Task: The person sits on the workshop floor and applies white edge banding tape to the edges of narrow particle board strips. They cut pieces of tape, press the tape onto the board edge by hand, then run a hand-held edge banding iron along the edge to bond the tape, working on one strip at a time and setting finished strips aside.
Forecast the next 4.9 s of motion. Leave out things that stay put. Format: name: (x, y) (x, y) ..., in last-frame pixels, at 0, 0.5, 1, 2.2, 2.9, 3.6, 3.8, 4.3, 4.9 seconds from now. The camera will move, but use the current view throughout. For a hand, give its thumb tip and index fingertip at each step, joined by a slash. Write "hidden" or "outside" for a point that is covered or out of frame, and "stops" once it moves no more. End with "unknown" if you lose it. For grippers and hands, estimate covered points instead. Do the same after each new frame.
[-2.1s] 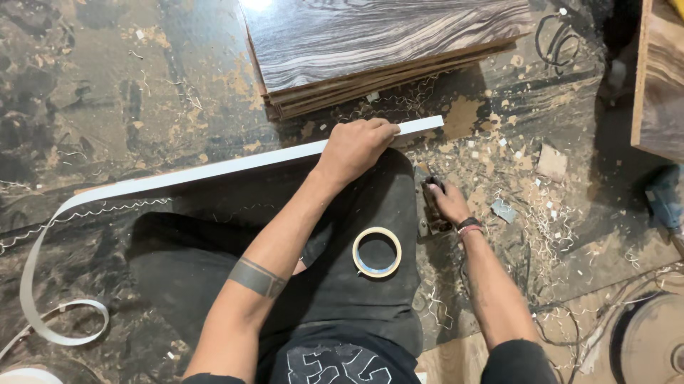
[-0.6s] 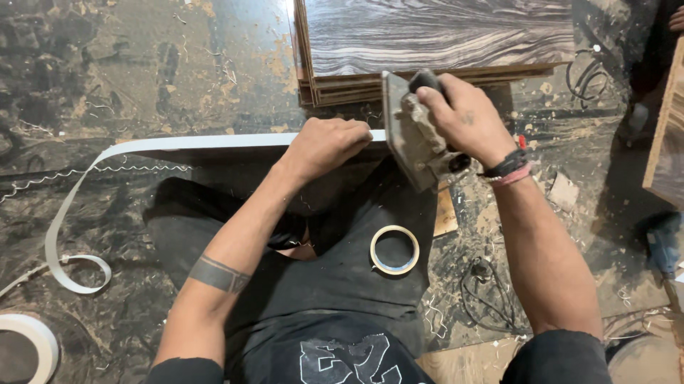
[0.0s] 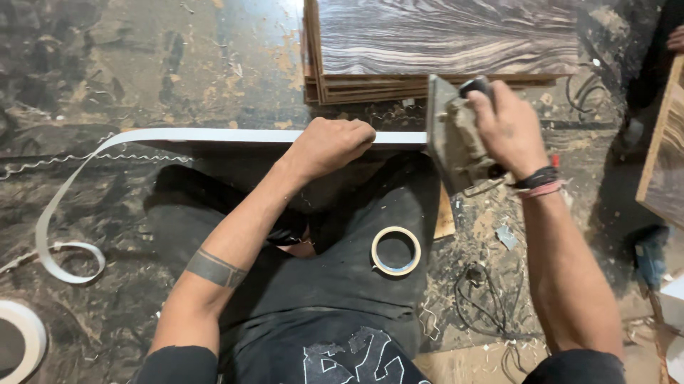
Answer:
metal iron with black handle: (463, 135) (341, 131) (508, 135) (196, 129) (195, 125) (201, 125) (243, 125) (286, 134) (336, 139)
wood-grain board with white-banded edge: (289, 151) (295, 149) (291, 154) (265, 184) (273, 190) (273, 190) (250, 193) (256, 191) (280, 165)
white edge banding tape: (80, 171) (73, 173) (72, 179) (31, 221) (36, 233) outside stops
left hand: (368, 143)/(362, 140) (279, 141)/(278, 130) (282, 144)/(282, 128) (162, 127)/(162, 115) (168, 110)/(167, 114) (141, 125)/(144, 107) (176, 126)/(177, 109) (169, 138)/(169, 122) (135, 142)/(138, 132)
right hand: (475, 92)/(487, 99) (331, 98)/(336, 100) (530, 102)/(524, 105) (163, 76)/(192, 79) (171, 67)/(194, 76) (171, 70)/(199, 68) (228, 74)/(250, 75) (279, 87)/(290, 84) (333, 101)/(341, 87)

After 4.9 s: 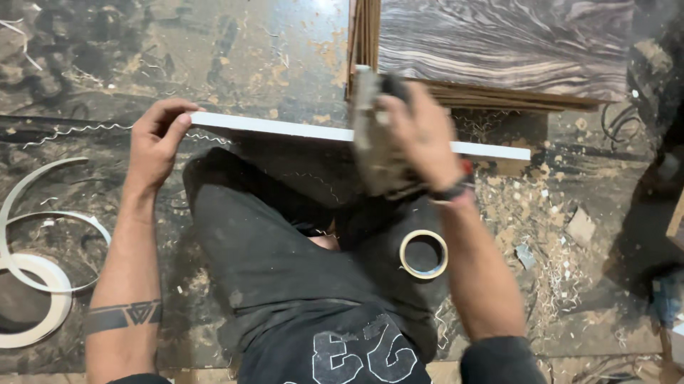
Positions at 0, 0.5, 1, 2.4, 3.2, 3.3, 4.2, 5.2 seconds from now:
metal iron with black handle: (383, 135) (512, 147) (276, 133) (477, 222) stops
wood-grain board with white-banded edge: (347, 149) (360, 151) (367, 152) (369, 146) (338, 165) (351, 155) (357, 155) (347, 146)
left hand: (189, 118)/(192, 108) (180, 113)/(185, 106) (182, 113)/(187, 105) (167, 114)/(171, 107) (190, 110)/(194, 89) (271, 115)/(279, 87) (266, 86)/(233, 60) (206, 89)/(215, 98)
right hand: (387, 98)/(395, 86) (532, 116)/(531, 117) (254, 99)/(269, 88) (555, 139)/(532, 137) (276, 102)/(277, 87) (342, 103)/(348, 107) (405, 111)/(405, 122) (490, 116)/(484, 118)

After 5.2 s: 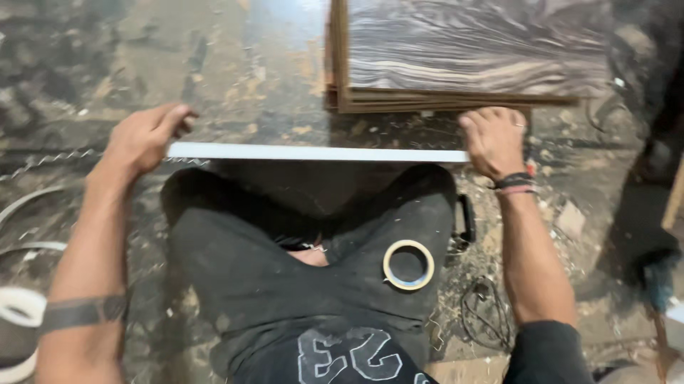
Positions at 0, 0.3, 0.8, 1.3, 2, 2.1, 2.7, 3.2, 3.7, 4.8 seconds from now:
wood-grain board with white-banded edge: (321, 164) (330, 161) (328, 161) (326, 163) (329, 162) (329, 161) (336, 166) (319, 169) (329, 171) (333, 168)
left hand: (179, 110)/(191, 116) (173, 102)/(189, 110) (171, 103)/(185, 110) (173, 106)/(186, 113) (173, 104)/(184, 111) (174, 104)/(185, 111) (221, 114)/(214, 111) (229, 124)/(221, 117) (363, 262)/(367, 249) (329, 230)/(332, 222)
right hand: (468, 118)/(463, 118) (516, 99)/(481, 104) (502, 155)/(497, 156) (491, 155)/(504, 157) (503, 150)/(499, 153) (492, 153)/(488, 155) (466, 118)/(464, 115) (312, 145)/(314, 115) (519, 139)/(513, 133) (398, 287)/(398, 293)

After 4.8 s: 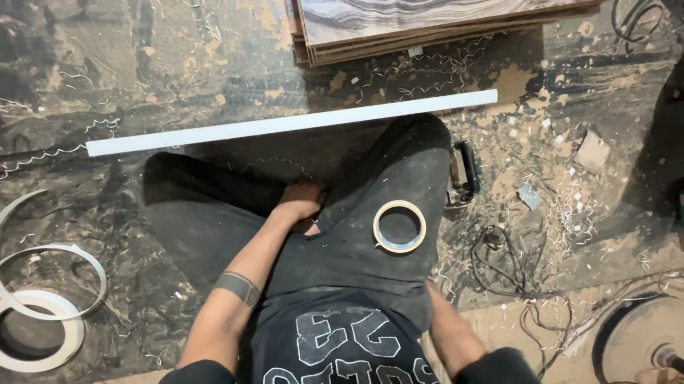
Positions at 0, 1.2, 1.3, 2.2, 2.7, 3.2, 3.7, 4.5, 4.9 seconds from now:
wood-grain board with white-banded edge: (297, 137) (297, 137) (297, 137) (305, 140) (314, 145) (320, 145) (315, 148) (294, 140) (269, 148)
thin dark metal blade: hidden (372, 174) (357, 163) (239, 79) (279, 79) (325, 62) (369, 46) (412, 114) hidden
left hand: (326, 196)/(329, 187) (371, 190)/(392, 157) (342, 163)/(366, 141) (324, 109)/(331, 104) (362, 108)/(359, 105) (403, 102)/(400, 100) (437, 96)/(437, 96) (412, 123)/(423, 108) (96, 126)/(84, 115)
right hand: (407, 243)/(408, 249) (445, 151)/(437, 144) (507, 99)/(497, 94) (494, 81)/(462, 81) (488, 86)/(458, 88) (482, 90)/(450, 83) (471, 96)/(447, 85) (396, 131)/(415, 77) (404, 94)/(382, 90)

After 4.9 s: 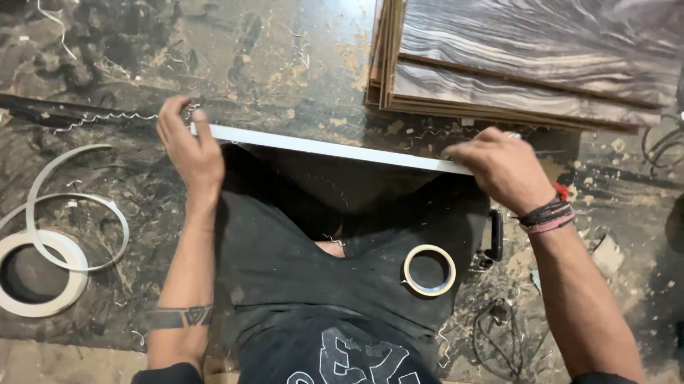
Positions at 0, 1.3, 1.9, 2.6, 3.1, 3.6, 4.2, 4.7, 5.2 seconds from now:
wood-grain board with white-banded edge: (347, 167) (357, 178) (414, 157) (638, 190) (593, 214) (588, 217) stops
thin dark metal blade: hidden (304, 92) hidden hidden hidden (449, 221) hidden hidden hidden
wood-grain board with raw edges: (540, 45) (540, 45) (540, 45) (540, 45) (540, 45) (540, 45) (539, 30) (477, 67) (435, 80)
left hand: (202, 107)/(192, 96) (219, 136)/(227, 110) (305, 163)/(268, 111) (317, 213)/(320, 191) (305, 186)/(311, 167) (195, 182)/(179, 147) (177, 166)/(175, 134) (169, 172)/(153, 138) (152, 171)/(124, 136)
right hand: (466, 155)/(448, 147) (242, 124)/(235, 124) (369, 151)/(361, 139) (623, 198)/(617, 190) (578, 249)/(585, 242) (456, 221)/(467, 197) (440, 122)/(488, 62) (466, 118)/(467, 81) (443, 152)/(441, 116)

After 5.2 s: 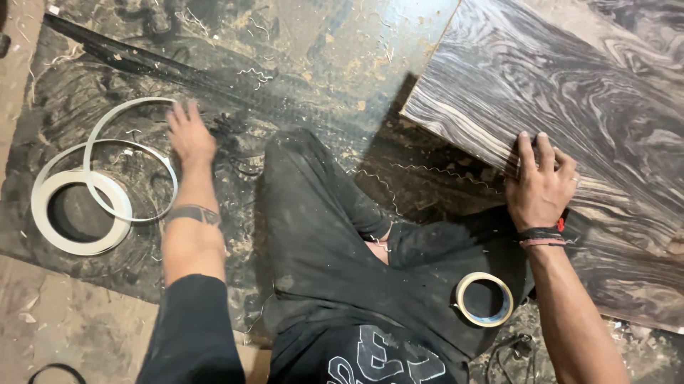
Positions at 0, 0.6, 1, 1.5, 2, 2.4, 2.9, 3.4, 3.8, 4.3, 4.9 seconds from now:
white edge banding tape: (94, 133) (83, 153) (194, 199) (271, 222) (312, 234) (278, 245) (298, 242) (290, 229) (283, 245) (291, 253) (380, 270)
wood-grain board with raw edges: (566, 112) (563, 107) (597, 169) (479, 161) (482, 166) (681, 121) (604, 237) (599, 223) (464, 82) (458, 172) (467, 182)
left hand: (208, 131)/(189, 90) (207, 117)/(212, 104) (299, 144)/(305, 129) (324, 181)/(338, 165) (330, 182)/(336, 171) (336, 182)/(343, 169) (335, 182)/(341, 170) (330, 181)/(330, 178) (334, 182)/(343, 172) (352, 185)/(358, 173) (398, 154)/(405, 136)
right hand: (511, 177)/(523, 140) (531, 174)/(535, 136) (624, 178)/(614, 153) (465, 158)/(458, 135) (469, 162)/(478, 148) outside (615, 195)/(621, 195) (652, 211)/(655, 197) (584, 132)/(635, 133) (432, 151)/(463, 151) (480, 195)/(501, 176)

